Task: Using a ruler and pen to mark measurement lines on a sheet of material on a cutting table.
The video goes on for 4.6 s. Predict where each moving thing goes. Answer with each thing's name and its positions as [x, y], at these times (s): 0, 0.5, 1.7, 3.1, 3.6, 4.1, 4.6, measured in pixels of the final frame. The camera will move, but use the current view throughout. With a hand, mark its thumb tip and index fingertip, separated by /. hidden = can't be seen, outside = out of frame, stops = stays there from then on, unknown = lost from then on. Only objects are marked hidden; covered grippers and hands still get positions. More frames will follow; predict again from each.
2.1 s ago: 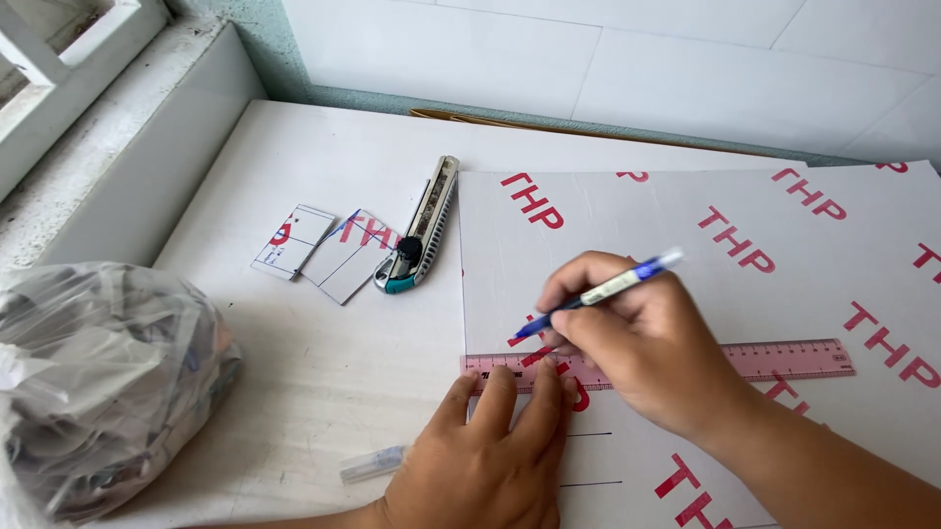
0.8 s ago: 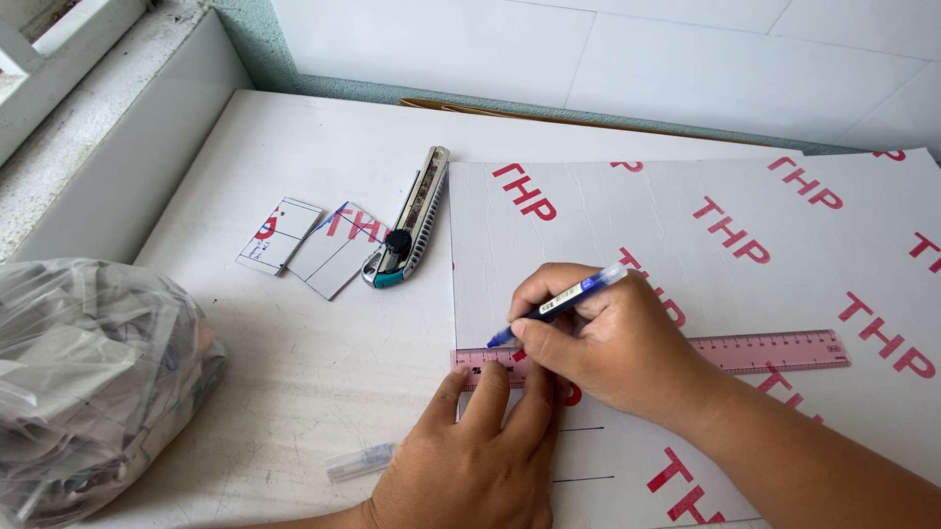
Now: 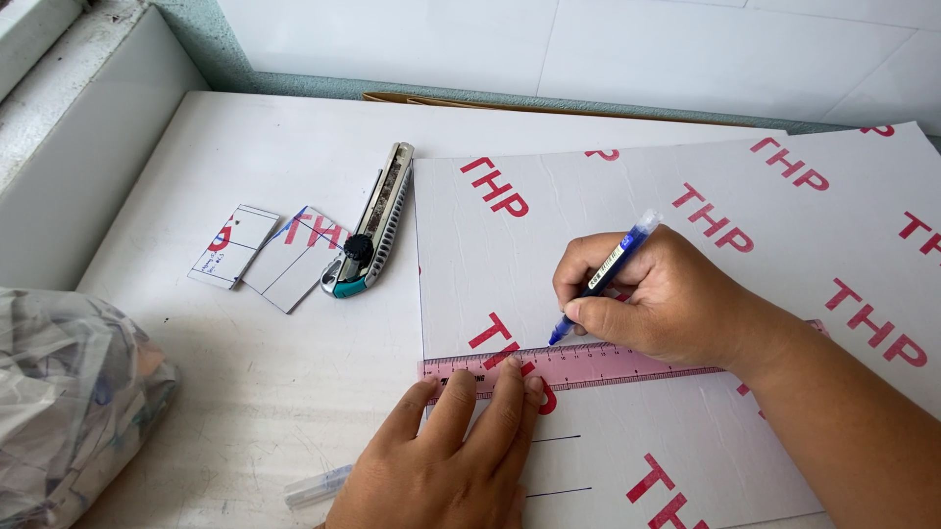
blue pen: [606, 275] [610, 271] [516, 316] [600, 281] [606, 270] [609, 268] [641, 214]
left hand: [513, 437]/[531, 383] [513, 435]/[531, 379] [508, 442]/[523, 383] [513, 466]/[533, 386] [519, 464]/[533, 387] [520, 465]/[533, 387] [520, 475]/[534, 386]
right hand: [574, 307]/[574, 320] [586, 306]/[583, 318] [481, 343]/[471, 343] [566, 311]/[564, 325] [580, 302]/[576, 319] [582, 302]/[580, 316] [598, 235]/[575, 241]

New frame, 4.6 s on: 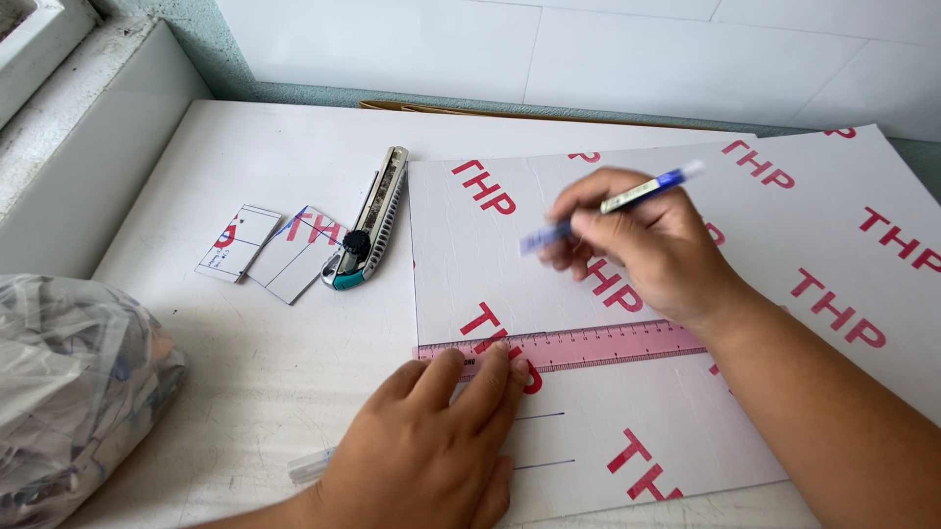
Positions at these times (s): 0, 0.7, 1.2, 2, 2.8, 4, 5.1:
blue pen: [615, 204] [610, 315] [613, 315] [611, 308] [641, 299] [612, 307] [611, 310]
pink plastic ruler: [607, 345] [611, 347] [608, 345] [614, 347] [663, 328] [602, 322] [602, 325]
large white sheet with red THP print: [663, 322] [663, 322] [663, 322] [687, 322] [695, 341] stops
left hand: [508, 448]/[520, 364] [446, 382]/[464, 362] [429, 381]/[463, 366] [438, 404]/[452, 323] [442, 440]/[434, 274] [427, 373]/[414, 327] [418, 364]/[420, 344]
right hand: [576, 224]/[556, 231] [596, 377]/[566, 328] [596, 371]/[570, 330] [600, 371]/[583, 336] [617, 341]/[603, 317] [575, 350]/[560, 309] [573, 351]/[563, 321]

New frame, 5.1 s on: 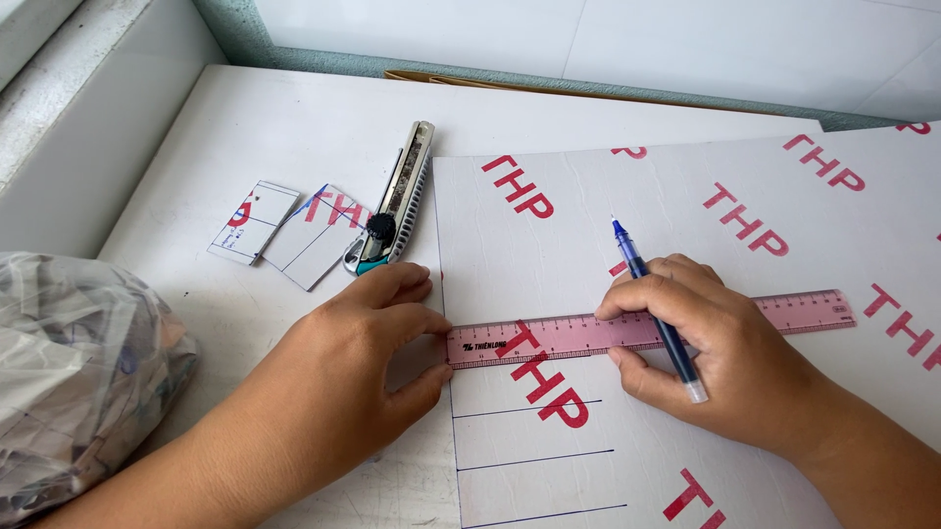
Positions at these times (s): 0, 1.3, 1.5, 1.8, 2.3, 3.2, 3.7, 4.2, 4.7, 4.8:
blue pen: [659, 312] [655, 312] [648, 322] [647, 324] [647, 324] [657, 299] [680, 266] [620, 239] [635, 225] [634, 225]
left hand: [445, 361]/[447, 338] [444, 366]/[434, 337] [444, 367]/[435, 341] [443, 372]/[452, 320] [477, 394]/[495, 370] [473, 396]/[495, 358] [477, 393]/[476, 383] [473, 400]/[485, 366] [472, 391]/[468, 370] [462, 379]/[467, 361]
right hand: [612, 353]/[604, 321] [615, 356]/[604, 327] [613, 355]/[593, 334] [613, 350]/[590, 336] [619, 347]/[593, 336] [621, 357]/[613, 320] [621, 299]/[612, 268] [637, 192]/[548, 227] [659, 168]/[564, 215] [655, 167]/[564, 216]

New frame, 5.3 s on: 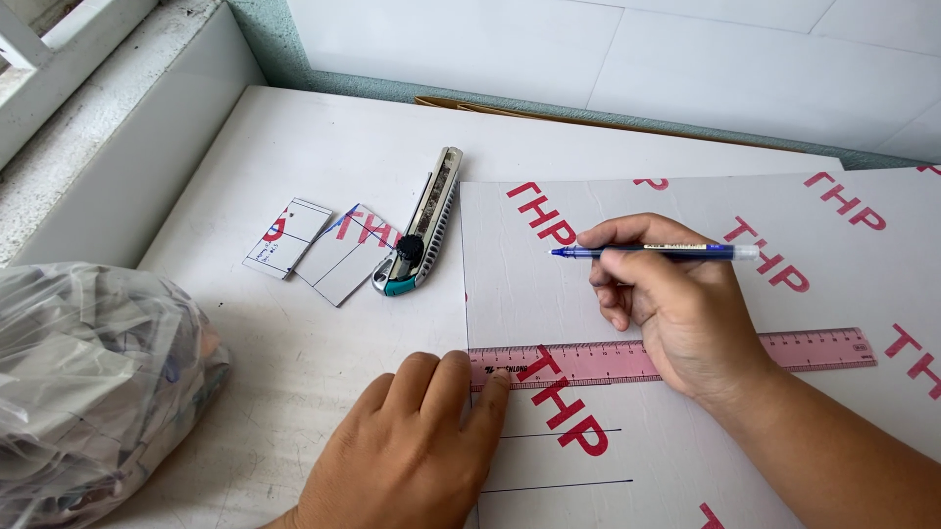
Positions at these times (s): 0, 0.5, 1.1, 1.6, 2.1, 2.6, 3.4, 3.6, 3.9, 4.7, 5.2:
blue pen: [654, 251] [704, 231] [680, 271] [672, 271] [669, 273] [671, 272] [673, 269] [668, 274] [672, 269] [655, 254] [566, 321]
left hand: [477, 410]/[491, 380] [490, 403]/[496, 394] [491, 401]/[498, 383] [491, 403]/[497, 381] [495, 399]/[497, 383] [496, 399]/[499, 385] [495, 401]/[499, 379] [498, 399]/[499, 383] [498, 401]/[498, 380] [537, 464]/[564, 375] [603, 528]/[551, 378]
right hand: [616, 248]/[586, 248] [646, 235]/[633, 256] [615, 297]/[638, 314] [614, 304]/[637, 317] [613, 307]/[638, 321] [614, 307]/[639, 320] [615, 306]/[639, 318] [613, 308]/[639, 321] [616, 305]/[640, 317] [586, 275]/[597, 285] [531, 319]/[528, 334]

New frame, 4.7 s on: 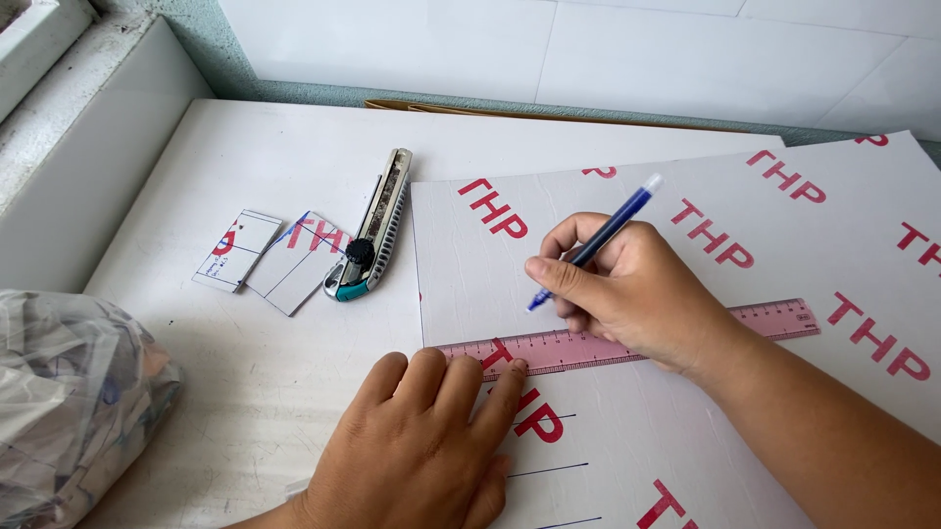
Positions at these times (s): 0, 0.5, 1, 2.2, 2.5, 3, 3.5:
blue pen: [595, 242] [509, 314] [503, 316] [603, 285] [616, 276] [620, 274] [576, 284]
left hand: [494, 457]/[514, 367] [552, 512]/[503, 371] [507, 438]/[497, 364] [547, 484]/[491, 372] stops
right hand: [532, 267]/[544, 277] [474, 315]/[474, 329] [469, 316]/[470, 333] [577, 289]/[574, 317] [590, 282]/[589, 310] [595, 279]/[594, 307] [537, 284]/[538, 297]

